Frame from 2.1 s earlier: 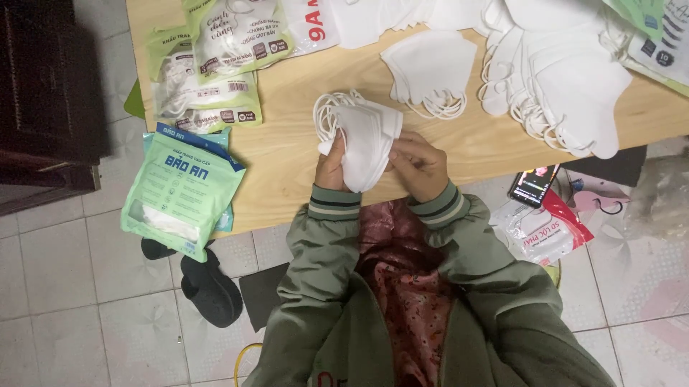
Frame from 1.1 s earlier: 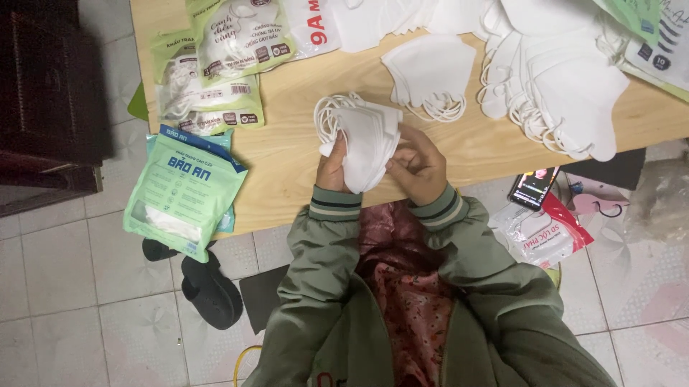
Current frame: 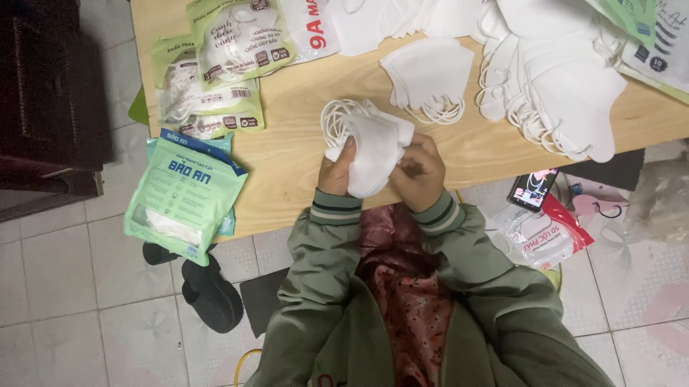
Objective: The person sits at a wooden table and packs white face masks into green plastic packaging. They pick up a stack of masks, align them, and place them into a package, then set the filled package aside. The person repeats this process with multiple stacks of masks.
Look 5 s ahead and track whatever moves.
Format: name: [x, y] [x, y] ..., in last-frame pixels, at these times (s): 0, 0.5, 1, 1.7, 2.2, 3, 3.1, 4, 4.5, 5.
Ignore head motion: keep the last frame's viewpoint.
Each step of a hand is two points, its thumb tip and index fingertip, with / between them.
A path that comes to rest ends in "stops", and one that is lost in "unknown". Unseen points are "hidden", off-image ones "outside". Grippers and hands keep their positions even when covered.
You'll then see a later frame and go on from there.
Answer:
left hand: [347, 138]/[355, 126] [357, 143]/[362, 137] [360, 140]/[355, 129] [350, 135]/[359, 129] [346, 134]/[358, 127] [345, 136]/[356, 128] [345, 135]/[356, 127] [348, 135]/[358, 127] [350, 135]/[357, 125] [387, 149]/[363, 124]
right hand: [385, 159]/[392, 156] [400, 131]/[409, 131] [418, 139]/[405, 140] [406, 144]/[412, 121] [406, 148]/[403, 141] [401, 152]/[407, 130] [405, 151]/[402, 141] [402, 153]/[402, 136] [403, 152]/[406, 129] [400, 148]/[417, 111]

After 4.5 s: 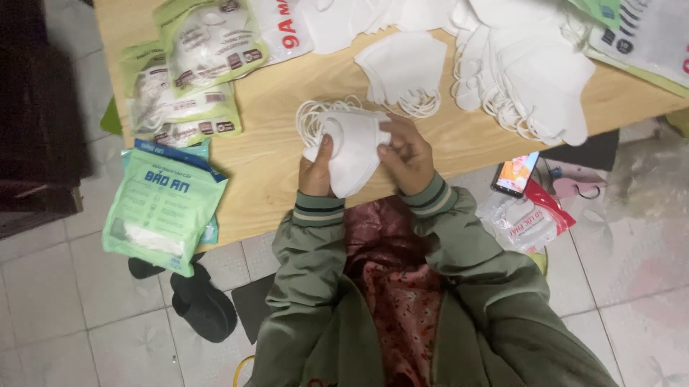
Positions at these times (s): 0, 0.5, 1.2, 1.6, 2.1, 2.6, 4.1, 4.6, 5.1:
stack of white valved face masks: [349, 145] [359, 144] [345, 155] [344, 159] [337, 156] [347, 157] [350, 134] stops
left hand: [327, 134]/[334, 124] [365, 145]/[340, 122] [347, 155]/[303, 126] [350, 163]/[313, 138] [322, 168]/[298, 153] [344, 171]/[316, 149] [362, 157]/[360, 176] [365, 151]/[363, 173] [361, 151]/[360, 165]
right hand: [382, 147]/[383, 123] [378, 143]/[392, 105] [369, 164]/[368, 121] [353, 169]/[367, 129] [368, 155]/[364, 149] [374, 157]/[375, 153] [457, 105]/[467, 87] unknown

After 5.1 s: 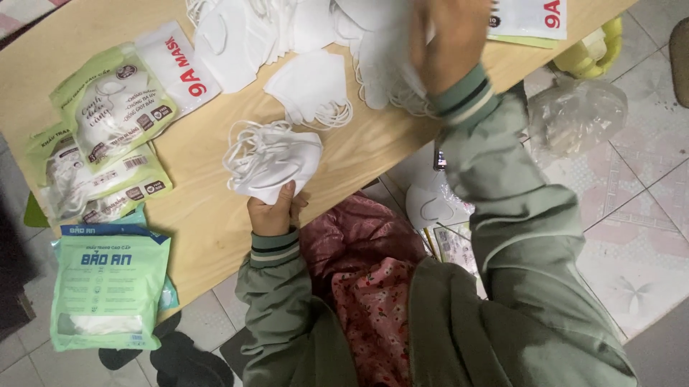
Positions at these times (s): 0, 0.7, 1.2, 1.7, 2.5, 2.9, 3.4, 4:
stack of white valved face masks: [277, 161] [158, 216] [191, 195] [204, 188] [220, 182] [343, 125] [360, 110] [355, 110]
green Bao An mask package: hidden [273, 113] hidden hidden [267, 108] [267, 111] [260, 118] [250, 122]
left hand: [293, 177]/[297, 190] [196, 217]/[184, 214] [222, 199]/[213, 196] [234, 194]/[224, 190] [251, 199]/[251, 206] [296, 167]/[289, 158] [320, 123]/[283, 86] [295, 129]/[273, 105]

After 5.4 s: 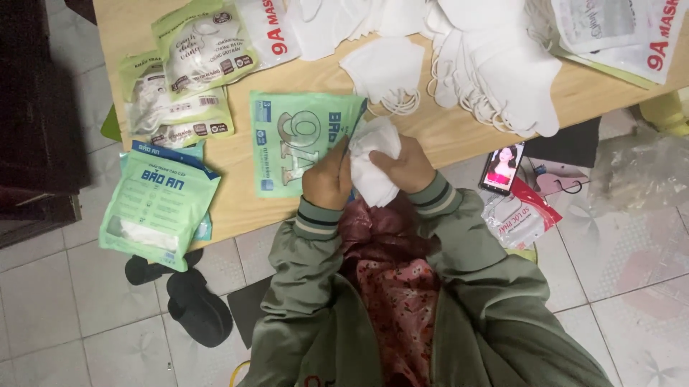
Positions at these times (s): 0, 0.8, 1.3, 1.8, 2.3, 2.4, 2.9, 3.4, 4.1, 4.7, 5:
green Bao An mask package: [305, 143] [361, 149] [364, 176] [213, 68] [204, 42] stops
small stack of white folded masks: [384, 69] [384, 69] [384, 69] [384, 69] [384, 69] [384, 69] [384, 69] [378, 70] [368, 73] outside hidden
left hand: [348, 155]/[348, 139] [393, 185]/[397, 170] [323, 181]/[294, 151] [193, 130]/[171, 99] [223, 99]/[207, 51] [282, 108]/[265, 66] [358, 152]/[354, 136] [355, 151]/[354, 140] stops
right hand: [371, 150]/[371, 135] [367, 151]/[361, 140] [365, 154]/[361, 144] [356, 147]/[350, 136] [355, 150]/[349, 141] [359, 149]/[353, 140] [466, 109]/[468, 96] [384, 94]/[395, 65] [375, 81]/[380, 46] outside [489, 69]/[498, 49]

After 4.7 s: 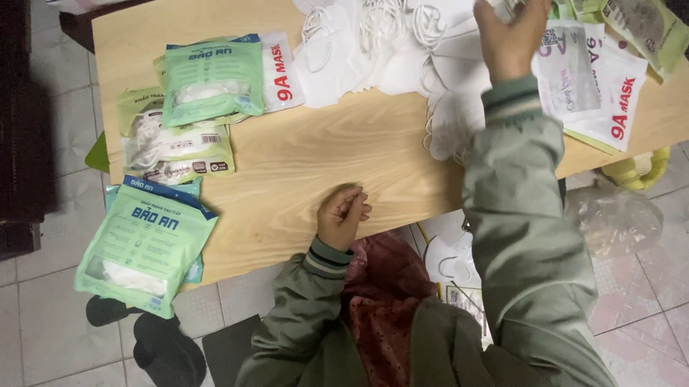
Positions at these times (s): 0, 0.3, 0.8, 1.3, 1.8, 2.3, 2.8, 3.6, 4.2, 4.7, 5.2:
bunch of white face masks: hidden hidden [496, 142] [374, 182] [378, 201] [375, 199] [367, 207] [375, 204] [371, 202] [371, 201] [372, 210]
white face mask: hidden hidden hidden [446, 157] [443, 157] [441, 176] [380, 198] [376, 204] hidden hidden hidden
white face mask: hidden hidden hidden hidden hidden [486, 135] [486, 135] [486, 135] [472, 142] [457, 155] [380, 204]
left hand: [361, 198]/[362, 187] [362, 197]/[362, 186] [362, 198]/[363, 187] [350, 184]/[350, 169] [355, 183]/[358, 170] [346, 182]/[350, 170] [333, 183]/[353, 180] [354, 190]/[341, 165] [346, 190]/[328, 166] [342, 189]/[332, 167] [333, 187]/[340, 172]
right hand: [490, 12]/outside [484, 128]/[493, 112] [472, 151]/[474, 140] [355, 212]/[349, 204] [452, 155]/[483, 132] [467, 156]/[472, 152] [398, 177]/[404, 173] [401, 172]/[403, 161] [492, 138]/[505, 129] [494, 149]/[493, 145] [409, 179]/[407, 179]

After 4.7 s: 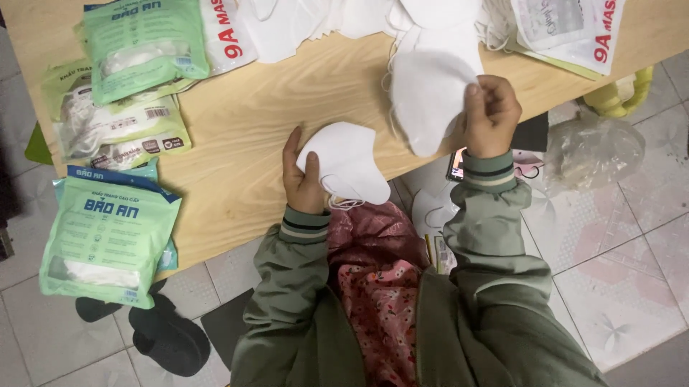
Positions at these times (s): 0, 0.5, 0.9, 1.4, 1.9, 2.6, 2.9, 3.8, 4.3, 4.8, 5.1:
bunch of white face masks: [344, 162] [346, 172] [347, 169] [348, 165] [350, 162] [350, 166] [349, 166] [352, 172] [356, 171] [352, 165] [351, 165]
white face mask: [431, 99] [352, 164] [346, 167] [347, 163] hidden hidden hidden hidden hidden hidden hidden
white face mask: hidden [446, 74] [446, 74] [446, 74] [447, 76] [443, 83] [441, 85] [357, 167] [362, 163] [352, 162] [351, 163]
left hand: [310, 154]/[296, 130] [300, 153]/[307, 134] [309, 151]/[310, 134] [317, 152]/[313, 133] [318, 152]/[309, 133] [316, 152]/[310, 132] [316, 153]/[313, 135] [292, 150]/[319, 135] [309, 149]/[314, 136] stops
right hand: [471, 88]/[470, 84] [383, 134]/[381, 134] [367, 137]/[366, 135] [361, 128]/[361, 120] [463, 70]/[477, 55] [464, 83]/[474, 72] [472, 76]/[477, 72] [375, 131]/[372, 129] [376, 124]/[377, 117] [378, 124]/[378, 127] [369, 128]/[369, 128]

